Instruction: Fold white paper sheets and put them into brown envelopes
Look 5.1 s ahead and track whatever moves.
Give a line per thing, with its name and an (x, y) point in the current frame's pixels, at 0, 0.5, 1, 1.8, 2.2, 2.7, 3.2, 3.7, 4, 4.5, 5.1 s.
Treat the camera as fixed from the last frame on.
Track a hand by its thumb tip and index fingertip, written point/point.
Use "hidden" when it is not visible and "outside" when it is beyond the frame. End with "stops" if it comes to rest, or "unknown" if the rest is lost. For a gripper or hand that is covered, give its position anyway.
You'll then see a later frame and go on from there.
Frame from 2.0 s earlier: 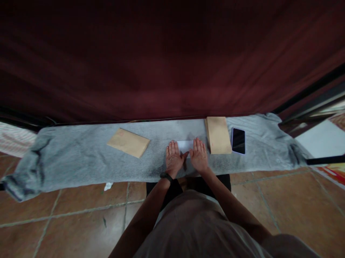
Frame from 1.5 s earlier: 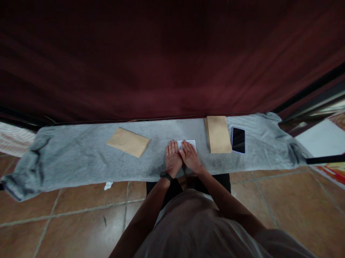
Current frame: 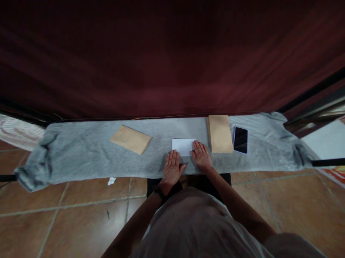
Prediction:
left hand: (184, 165)/(179, 154) (189, 167)/(187, 155) (188, 168)/(185, 155) (183, 150)/(179, 141) (181, 150)/(178, 141) (178, 146)/(178, 139) (178, 145)/(178, 139) (175, 148)/(179, 146) (174, 161)/(180, 157) (180, 162)/(181, 154) (187, 157)/(182, 147)
right hand: (192, 152)/(193, 143) (191, 155)/(190, 145) (191, 163)/(190, 152) (194, 162)/(193, 152) (187, 154)/(186, 147) (192, 146)/(191, 138) (193, 142)/(191, 140) (196, 148)/(191, 147) (199, 161)/(191, 158) (182, 157)/(180, 149) (186, 159)/(182, 149)

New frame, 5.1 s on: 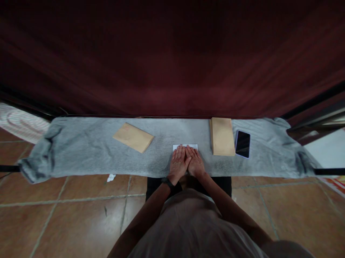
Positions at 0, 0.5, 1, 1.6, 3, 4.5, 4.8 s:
left hand: (189, 158)/(184, 148) (185, 158)/(179, 148) (187, 168)/(186, 157) (188, 173)/(186, 160) (186, 157)/(181, 147) (184, 163)/(180, 152) (183, 172)/(180, 160)
right hand: (187, 160)/(184, 149) (191, 159)/(193, 149) (192, 159)/(194, 149) (186, 164)/(184, 154) (194, 168)/(194, 156) (193, 156)/(193, 147) (192, 157)/(193, 147)

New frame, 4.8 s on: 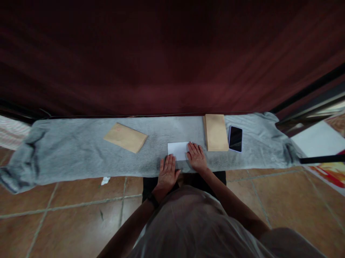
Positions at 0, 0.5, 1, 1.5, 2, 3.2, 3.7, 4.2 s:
left hand: (178, 170)/(175, 158) (179, 173)/(174, 162) (179, 176)/(174, 162) (179, 175)/(176, 161) (180, 171)/(177, 159) (180, 157)/(179, 146) (172, 152)/(168, 144) (175, 149)/(173, 149)
right hand: (188, 154)/(188, 145) (175, 163)/(171, 156) (174, 156)/(173, 148) (186, 164)/(187, 153) (189, 166)/(189, 155) (186, 156)/(185, 148) (191, 154)/(189, 147) (182, 166)/(181, 150)

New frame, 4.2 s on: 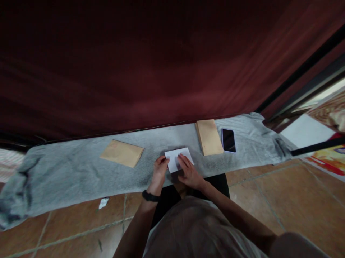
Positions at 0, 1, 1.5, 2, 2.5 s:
right hand: (181, 174)/(178, 158) (189, 163)/(190, 154) (187, 165)/(182, 157) (189, 167)/(182, 159) (188, 169)/(182, 161)

